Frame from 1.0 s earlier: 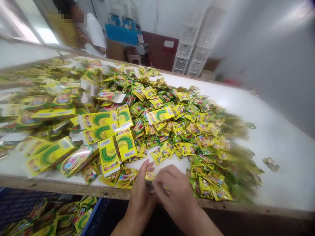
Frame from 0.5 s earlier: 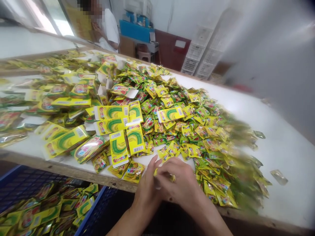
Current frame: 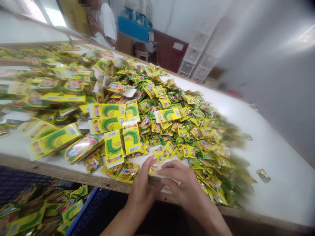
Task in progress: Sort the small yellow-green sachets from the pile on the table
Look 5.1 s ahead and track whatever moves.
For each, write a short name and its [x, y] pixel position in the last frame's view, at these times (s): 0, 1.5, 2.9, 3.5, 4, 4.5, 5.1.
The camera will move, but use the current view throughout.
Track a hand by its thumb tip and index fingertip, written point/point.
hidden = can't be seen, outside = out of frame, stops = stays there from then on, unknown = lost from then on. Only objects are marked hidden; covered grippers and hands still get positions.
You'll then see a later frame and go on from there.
yellow candy carton: [155, 176] [162, 177] [156, 176] [159, 177] [157, 179] [158, 179] [164, 181]
left hand: [161, 179]/[153, 157] [160, 172]/[166, 170] [151, 176]/[152, 163] [155, 178]/[156, 166] [157, 179]/[160, 169] [158, 181]/[163, 172] [161, 184]/[164, 175]
right hand: [164, 179]/[157, 175] [171, 178]/[167, 175] [167, 178]/[163, 173] [163, 175]/[160, 177] [160, 177]/[157, 175] [161, 176]/[165, 179] [168, 190]/[168, 182]

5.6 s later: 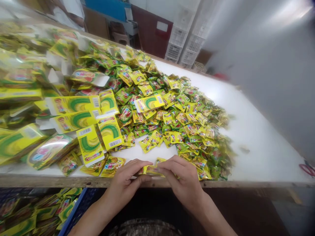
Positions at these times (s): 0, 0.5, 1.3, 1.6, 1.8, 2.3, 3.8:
yellow candy carton: [152, 171] [155, 179] outside outside outside outside [152, 219]
left hand: [149, 175]/[152, 166] [155, 184]/[161, 174] outside outside outside [162, 230]/outside [153, 223]/[155, 217]
right hand: [161, 171]/[156, 169] [166, 180]/[167, 182] outside/[159, 228] outside outside outside [158, 224]/[156, 218]

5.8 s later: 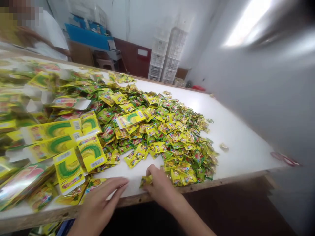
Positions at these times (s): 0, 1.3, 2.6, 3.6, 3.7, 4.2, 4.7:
yellow candy carton: [92, 153] [92, 153] [128, 167] [138, 172] [139, 172] [139, 170] [139, 175]
bunch of yellow sachets: [147, 182] [139, 175] [153, 173] [152, 149] [150, 153] [146, 157] [137, 165]
left hand: [135, 180]/[138, 176] [137, 176]/[140, 170] [127, 172]/[128, 161] [144, 175]/[137, 166] [143, 174]/[137, 168] [141, 175]/[136, 167] [144, 176]/[137, 170]
right hand: [145, 188]/[147, 177] [140, 178]/[141, 163] [160, 172]/[154, 172] [152, 155]/[151, 145] [151, 154]/[152, 146] [149, 160]/[149, 153] [143, 167]/[135, 158]

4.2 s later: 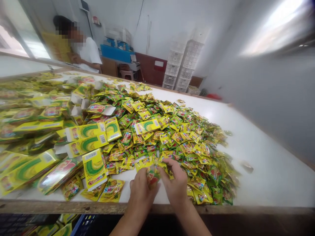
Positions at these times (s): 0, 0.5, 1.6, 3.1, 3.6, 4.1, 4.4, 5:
yellow candy carton: [153, 176] [152, 181] [147, 190] hidden hidden hidden hidden hidden
yellow candy carton: [148, 126] [148, 126] [148, 126] [148, 126] [147, 125] [141, 137] [137, 144] [128, 178]
bunch of yellow sachets: [161, 164] [153, 171] hidden hidden hidden hidden hidden hidden
left hand: [155, 182]/[150, 173] [158, 183]/[152, 176] [146, 180]/[149, 175] unknown
right hand: [164, 168]/[165, 160] [158, 174]/[152, 163] [151, 184]/[149, 179] [214, 171]/[224, 163] [157, 128]/[157, 120] [167, 124]/[170, 114] [161, 162]/[160, 143] [153, 194]/[146, 186]

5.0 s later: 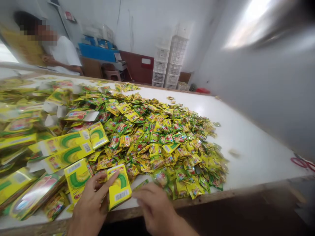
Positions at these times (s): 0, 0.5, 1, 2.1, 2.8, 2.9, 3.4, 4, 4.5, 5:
yellow candy carton: [119, 186] [114, 184] [120, 181] [122, 186] [119, 190] [118, 189] [136, 183] [127, 193] stops
bunch of yellow-green sachets: hidden [168, 172] [169, 174] [160, 179] [150, 186] [152, 182] [145, 176] [124, 181] hidden hidden
left hand: [106, 192]/[116, 174] [106, 185]/[113, 172] [119, 181]/[115, 166] [122, 184]/[118, 174] [123, 193]/[117, 189] [124, 190]/[120, 185] [136, 182]/[135, 177] [131, 189]/[130, 178] [133, 190]/[133, 182] [126, 188]/[130, 179]
right hand: [144, 199]/[136, 192] [168, 173]/[170, 172] [175, 169]/[173, 167] [159, 184]/[165, 176] [152, 189]/[150, 187] [153, 185]/[153, 180] [145, 176]/[142, 175] [124, 181]/[125, 181] [130, 178]/[129, 180] [130, 186]/[127, 185]

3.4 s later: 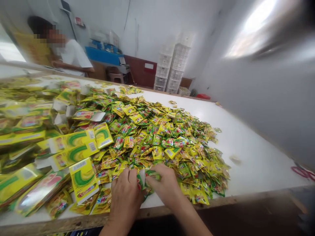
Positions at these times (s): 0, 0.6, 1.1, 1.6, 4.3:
yellow candy carton: [139, 184] [131, 193] [132, 190] [131, 193] hidden
bunch of yellow-green sachets: [150, 176] [130, 179] hidden hidden hidden
left hand: [140, 182]/[140, 177] [136, 188]/[134, 178] [138, 189]/[138, 181] [131, 187]/[134, 179] [136, 216]/[137, 216]
right hand: [150, 176]/[147, 175] [130, 180]/[131, 180] [136, 177]/[135, 179] [136, 185]/[133, 184] [172, 179]/[172, 169]

